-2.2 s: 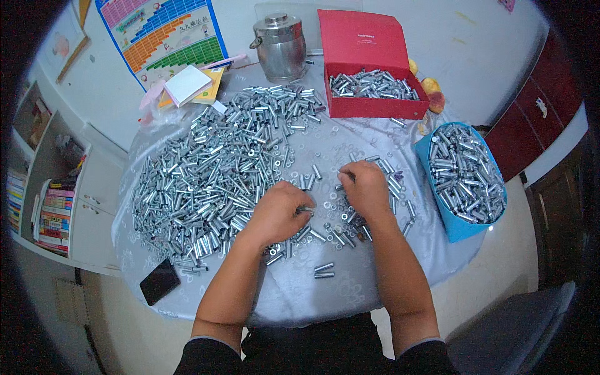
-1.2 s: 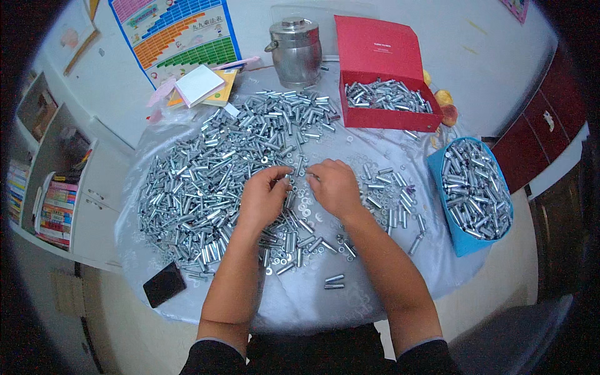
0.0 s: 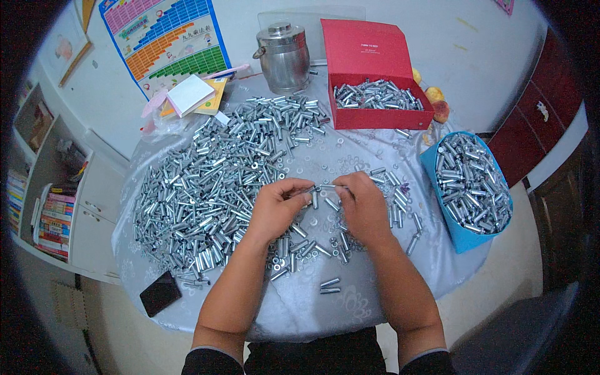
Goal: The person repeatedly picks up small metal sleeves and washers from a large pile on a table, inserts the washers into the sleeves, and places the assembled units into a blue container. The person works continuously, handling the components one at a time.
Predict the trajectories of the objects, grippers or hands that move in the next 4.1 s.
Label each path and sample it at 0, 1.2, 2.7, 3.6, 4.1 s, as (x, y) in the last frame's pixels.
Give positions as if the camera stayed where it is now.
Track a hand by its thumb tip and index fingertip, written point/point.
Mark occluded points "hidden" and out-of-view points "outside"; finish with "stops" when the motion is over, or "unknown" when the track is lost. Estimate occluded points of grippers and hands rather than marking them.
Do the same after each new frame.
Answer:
silver metal sleeve: (307, 189) (320, 193) (325, 198) (323, 180) (326, 183)
thin threaded metal bolt: (330, 187) (325, 195) (329, 196) (328, 173) (332, 177)
left hand: (310, 199)/(313, 187) (311, 186)/(317, 185) (321, 207)/(329, 190) (318, 190)/(321, 180) (319, 192)/(322, 183)
right hand: (341, 191)/(339, 186) (332, 199)/(331, 192) (338, 190)/(337, 191) (341, 214)/(343, 208) (339, 214)/(342, 210)

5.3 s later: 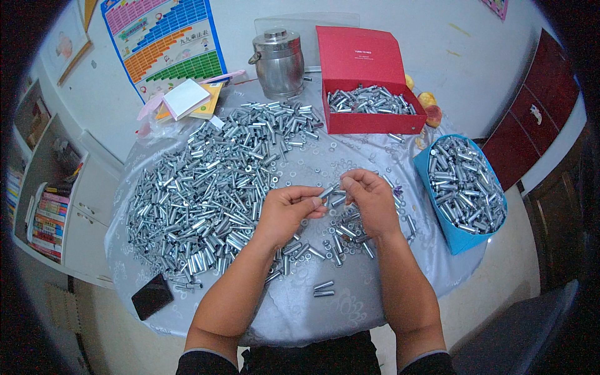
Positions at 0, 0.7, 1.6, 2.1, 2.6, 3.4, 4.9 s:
left hand: (318, 201)/(321, 192) (311, 188)/(317, 183) (310, 192)/(315, 191) (311, 193)/(316, 190) (310, 192)/(316, 190) (319, 197)/(323, 188) (314, 193)/(317, 186)
right hand: (346, 181)/(341, 180) (343, 182)/(340, 182) (343, 219)/(346, 216) (350, 186)/(351, 188) (342, 190)/(341, 182) (348, 178)/(347, 206) (344, 181)/(341, 193)

